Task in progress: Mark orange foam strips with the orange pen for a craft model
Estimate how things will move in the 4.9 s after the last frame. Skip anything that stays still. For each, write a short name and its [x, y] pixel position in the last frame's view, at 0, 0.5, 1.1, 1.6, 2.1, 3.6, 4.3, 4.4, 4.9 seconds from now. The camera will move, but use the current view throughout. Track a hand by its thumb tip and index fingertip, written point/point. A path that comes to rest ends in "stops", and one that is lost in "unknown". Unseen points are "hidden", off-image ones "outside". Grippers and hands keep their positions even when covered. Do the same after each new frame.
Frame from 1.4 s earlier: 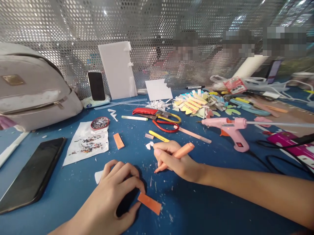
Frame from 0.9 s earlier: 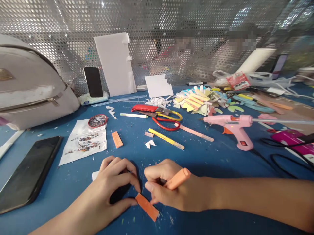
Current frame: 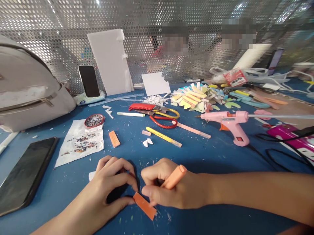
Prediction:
orange marker pen: [169, 183] [168, 186] [170, 183] [168, 180] [170, 183] [170, 189] [181, 196] [179, 192] [178, 188]
narrow orange foam strip: [145, 206] [144, 207] [145, 206] [145, 206] [145, 206] [144, 207] [125, 160] [120, 143] [126, 134]
left hand: [139, 193]/[139, 193] [140, 191]/[137, 193] [139, 194]/[139, 192] [139, 194]/[138, 192] [139, 194]/[139, 193] [137, 193]/[136, 193] [118, 151]/[121, 151] [116, 138]/[115, 135] [120, 126]/[121, 117]
right hand: [142, 195]/[163, 197] [142, 205]/[165, 202] [142, 190]/[164, 195] [141, 190]/[164, 193] [142, 191]/[166, 194] [141, 208]/[168, 203] [151, 220]/[179, 211] [150, 211]/[176, 207] [150, 205]/[173, 206]

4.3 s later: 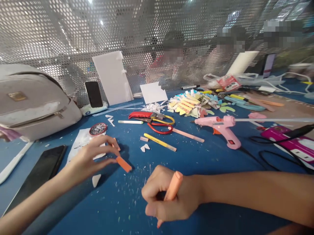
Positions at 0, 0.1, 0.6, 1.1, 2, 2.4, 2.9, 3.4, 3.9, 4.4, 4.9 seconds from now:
orange marker pen: [171, 194] [169, 191] [169, 188] [169, 172] [160, 174] [163, 182] [163, 181] [161, 180] [164, 183] [164, 188] [164, 193]
narrow orange foam strip: [124, 164] [120, 149] [126, 141] stops
wide orange foam strip: [114, 146] [114, 146] [114, 146] [116, 149] [130, 176] [130, 175] [128, 171] [130, 177] [129, 173] [130, 175] [130, 177]
left hand: [117, 156]/[120, 156] [115, 144]/[115, 142] [119, 134]/[121, 125] [121, 149]/[117, 134] [130, 193]/[129, 152] [132, 193]/[130, 153] [134, 187]/[131, 153] [132, 195]/[129, 154] [134, 189]/[130, 155] [135, 193]/[130, 155] [134, 197]/[131, 155]
right hand: [143, 214]/[168, 208] [143, 207]/[166, 205] [143, 203]/[164, 204] [143, 177]/[151, 180] [145, 174]/[148, 177] [148, 184]/[150, 184] [149, 183]/[150, 182] [148, 178]/[149, 179] [151, 183]/[151, 185] [151, 189]/[149, 190] [152, 196]/[150, 197]

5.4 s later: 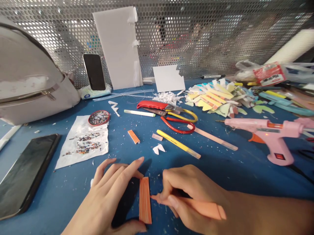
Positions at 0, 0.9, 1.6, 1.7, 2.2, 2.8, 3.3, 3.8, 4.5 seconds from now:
orange marker pen: [190, 205] [187, 197] [190, 214] [188, 204] [189, 209] [190, 219] [185, 205] [187, 213] [189, 204]
left hand: [142, 211]/[143, 161] [138, 211]/[143, 161] [138, 212]/[143, 161] [137, 213]/[143, 161] [138, 214]/[143, 161] [140, 216]/[144, 162] [138, 217]/[142, 159] [139, 217]/[143, 159] [145, 221]/[142, 159]
right hand: [168, 198]/[173, 205] [165, 193]/[170, 199] [167, 213]/[171, 216] [162, 203]/[167, 206] [164, 210]/[169, 214] [168, 225]/[169, 226] [161, 206]/[165, 208] [165, 215]/[168, 218] [161, 206]/[168, 207]

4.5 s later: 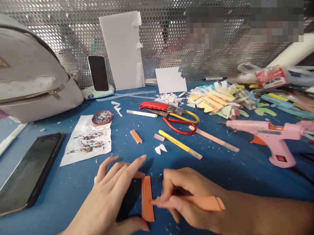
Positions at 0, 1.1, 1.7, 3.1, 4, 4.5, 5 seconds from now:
orange marker pen: [190, 202] [185, 188] [184, 189] [184, 192] [192, 213] [202, 185] [218, 184]
wide orange foam strip: [148, 198] [147, 199] [148, 199] [148, 201] [149, 199] [152, 208] [158, 216]
left hand: [147, 220]/[145, 158] [147, 220]/[146, 158] [156, 223]/[145, 159] [144, 216]/[144, 158] [144, 217]/[145, 159] [151, 216]/[148, 162] outside/[155, 170]
right hand: [163, 204]/[170, 206] [162, 182]/[167, 189] [163, 186]/[169, 190] [163, 188]/[166, 191] [171, 215]/[171, 220] [185, 171]/[170, 183] [187, 168]/[176, 173]

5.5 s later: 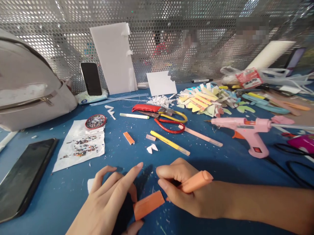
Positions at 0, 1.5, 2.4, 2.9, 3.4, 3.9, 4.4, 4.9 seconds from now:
orange marker pen: [190, 185] [189, 181] [187, 179] [187, 181] [187, 179] [187, 179] [187, 181] [188, 184]
right hand: [157, 186]/[181, 188] [156, 183]/[180, 184] [155, 175]/[178, 182] [156, 180]/[181, 184] [157, 179]/[181, 184] [156, 180]/[181, 184] [157, 185]/[181, 186] [158, 190]/[182, 189]

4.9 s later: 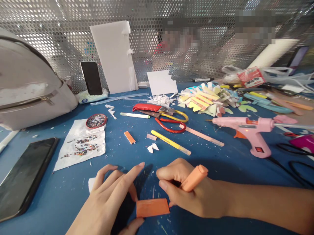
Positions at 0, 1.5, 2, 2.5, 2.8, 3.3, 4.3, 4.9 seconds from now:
orange marker pen: [189, 183] [187, 183] [185, 182] [184, 182] [182, 182] [184, 182] [184, 179] [189, 189]
right hand: [159, 189]/[183, 189] [155, 188]/[178, 192] [153, 190]/[176, 192] [154, 193]/[176, 195] [154, 190]/[175, 192] [153, 192]/[179, 191] [153, 186]/[181, 186] [158, 198]/[169, 197]

